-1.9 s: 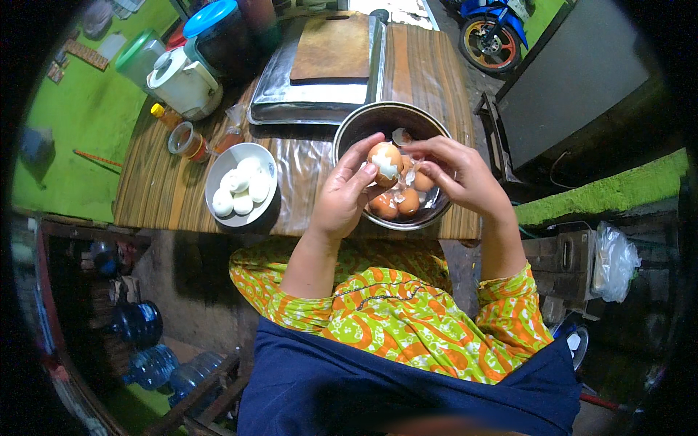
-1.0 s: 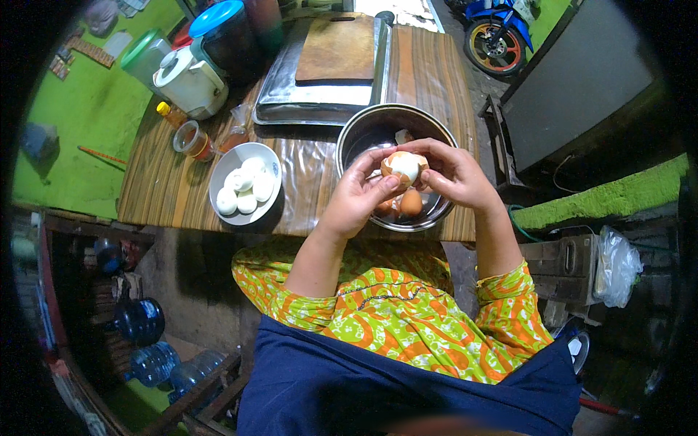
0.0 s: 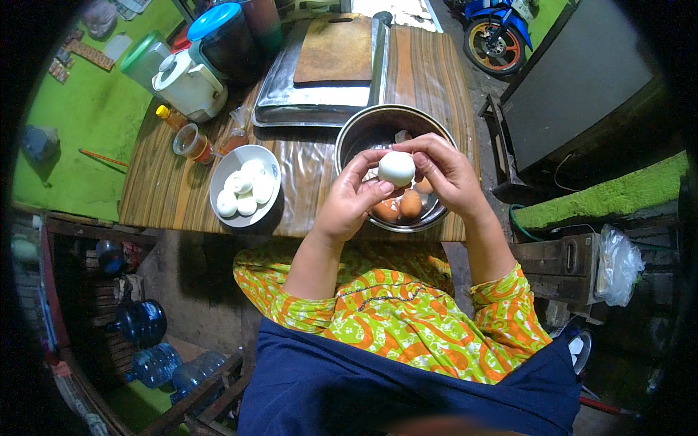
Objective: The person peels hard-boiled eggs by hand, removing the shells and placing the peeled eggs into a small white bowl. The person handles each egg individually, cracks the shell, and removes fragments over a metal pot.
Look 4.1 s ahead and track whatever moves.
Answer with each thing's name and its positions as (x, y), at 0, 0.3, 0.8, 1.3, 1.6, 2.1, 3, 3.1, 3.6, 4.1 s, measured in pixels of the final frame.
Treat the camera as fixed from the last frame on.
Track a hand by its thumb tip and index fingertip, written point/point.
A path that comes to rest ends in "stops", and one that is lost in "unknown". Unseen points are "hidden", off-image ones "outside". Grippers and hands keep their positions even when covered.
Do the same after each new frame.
hard-boiled egg: (396, 168) (393, 166) (388, 164) (389, 164) (390, 167) (384, 167) (388, 167) (388, 167) (368, 160) (280, 148)
left hand: (390, 183)/(390, 151) (391, 179)/(394, 145) (377, 163)/(394, 152) (391, 173)/(391, 149) (397, 178)/(394, 152) (377, 167)/(383, 147) (387, 166)/(382, 155) (388, 166)/(382, 154) (345, 148)/(381, 149) (251, 148)/(279, 143)
right hand: (412, 160)/(400, 148) (409, 167)/(404, 150) (424, 177)/(424, 167) (408, 179)/(401, 147) (408, 183)/(410, 164) (421, 183)/(423, 165) (409, 187)/(407, 160) (410, 186)/(407, 160) (428, 185)/(426, 168) (437, 168)/(428, 141)

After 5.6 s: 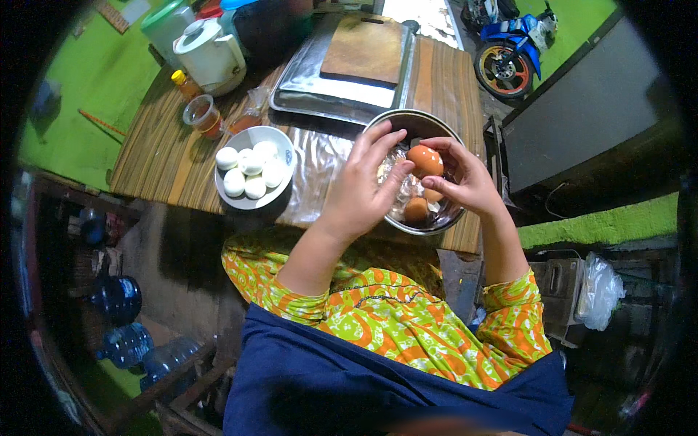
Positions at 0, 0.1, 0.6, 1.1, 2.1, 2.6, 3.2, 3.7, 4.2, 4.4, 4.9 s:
hard-boiled egg: (424, 161) (422, 165) (416, 171) (419, 172) (419, 159) (417, 160) (418, 153) (425, 157) (423, 158) (321, 135) (249, 136)
hard-boiled egg: (433, 190) (433, 190) (433, 190) (433, 190) (433, 190) (433, 190) (433, 190) (433, 190) (433, 190) (433, 190) (434, 172)
left hand: (409, 169)/(403, 139) (426, 175)/(414, 146) (418, 185)/(417, 151) (418, 186)/(412, 151) (407, 162)/(401, 148) (404, 156)/(401, 150) (397, 150)/(405, 138) (404, 163)/(405, 138) (397, 144)/(416, 141) (317, 132)/(319, 115) (251, 138)/(249, 122)
right hand: (422, 182)/(422, 145) (423, 188)/(424, 149) (430, 183)/(425, 162) (437, 162)/(429, 147) (438, 180)/(436, 142) (425, 183)/(435, 156) (429, 175)/(434, 136) (444, 157)/(423, 139) (436, 163)/(429, 133) (454, 140)/(445, 118) (432, 196)/(427, 187)

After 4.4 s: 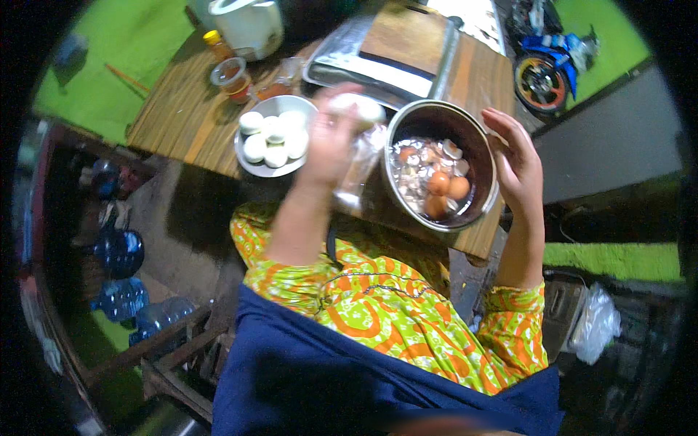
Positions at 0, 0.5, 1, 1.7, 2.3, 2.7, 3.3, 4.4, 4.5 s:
hard-boiled egg: (358, 112) (279, 103) (279, 110) stops
hard-boiled egg: (458, 187) (463, 169) (468, 147) (517, 172) (512, 171) (465, 171) (456, 172) (450, 165) (450, 165)
left hand: (353, 109)/(357, 92) (281, 106)/(281, 89) (427, 157)/(434, 139) (426, 160)/(434, 146) (436, 161)/(441, 145) (461, 187)/(470, 148) (451, 188)/(452, 154) (452, 180)/(454, 147) (452, 180)/(453, 147)
right hand: (489, 141)/(485, 118) (455, 194)/(451, 185) (479, 155)/(462, 129) (508, 177)/(522, 168) (511, 169)/(513, 160) (482, 167)/(468, 151) (459, 187)/(456, 152) (464, 179)/(472, 162) (465, 179)/(473, 162)

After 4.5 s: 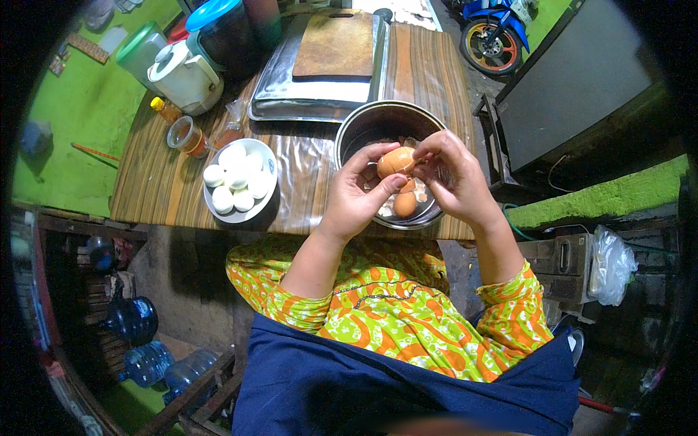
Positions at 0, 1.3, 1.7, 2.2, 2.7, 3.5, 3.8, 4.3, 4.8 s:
hard-boiled egg: (398, 163) (394, 158) (399, 159) (399, 152) (398, 148) (395, 146) (394, 150) (391, 147) (399, 150)
left hand: (404, 178)/(397, 145) (390, 160)/(396, 145) (391, 155)/(399, 147) (403, 159)/(389, 138) (401, 156)/(386, 135) (392, 146)/(395, 129) (389, 147)/(397, 135) (381, 143)/(392, 134) (397, 155)/(392, 130)
right hand: (419, 172)/(420, 154) (421, 168)/(420, 152) (427, 167)/(423, 156) (415, 161)/(417, 142) (412, 165)/(417, 155) (426, 162)/(420, 145) (426, 160)/(422, 143) (422, 170)/(416, 156) (421, 156)/(419, 142)

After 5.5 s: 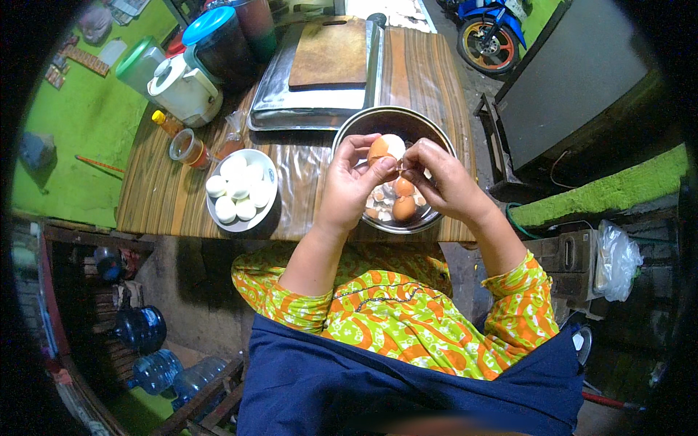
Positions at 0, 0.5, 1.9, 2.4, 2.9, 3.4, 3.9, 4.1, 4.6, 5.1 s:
hard-boiled egg: (386, 153) (388, 159) (382, 167) (381, 165) (379, 151) (389, 156) (383, 149) (387, 153) (370, 147) (380, 154)
left hand: (388, 158)/(379, 139) (383, 154)/(394, 144) (364, 148)/(386, 151) (360, 144)/(385, 149) (357, 141)/(386, 136) (371, 150)/(389, 135) (364, 149)/(378, 128) (376, 154)/(382, 129) (348, 145)/(366, 129) (374, 160)/(386, 143)
right hand: (407, 175)/(407, 160) (405, 170)/(407, 149) (403, 172)/(398, 151) (407, 177)/(407, 163) (412, 166)/(404, 142) (406, 166)/(412, 155) (409, 163)/(408, 146) (406, 161)/(408, 150) (409, 177)/(416, 165) (403, 168)/(397, 147)

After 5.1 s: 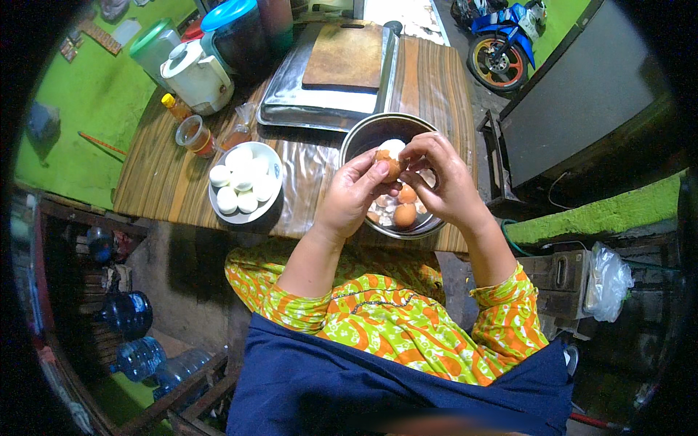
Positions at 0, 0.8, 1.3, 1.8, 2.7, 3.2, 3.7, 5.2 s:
left hand: (383, 164)/(396, 149) (380, 161)/(399, 157) (380, 159)/(398, 154) (372, 159)/(387, 144) (382, 164)/(384, 139) (381, 162)/(379, 135) (389, 170)/(382, 138) (377, 167)/(392, 151)
right hand: (410, 175)/(407, 154) (408, 182)/(412, 165) (411, 177)/(413, 159) (411, 177)/(413, 167) (412, 175)/(416, 164) (406, 179)/(409, 171) (406, 171)/(409, 163) (402, 178)/(405, 154)

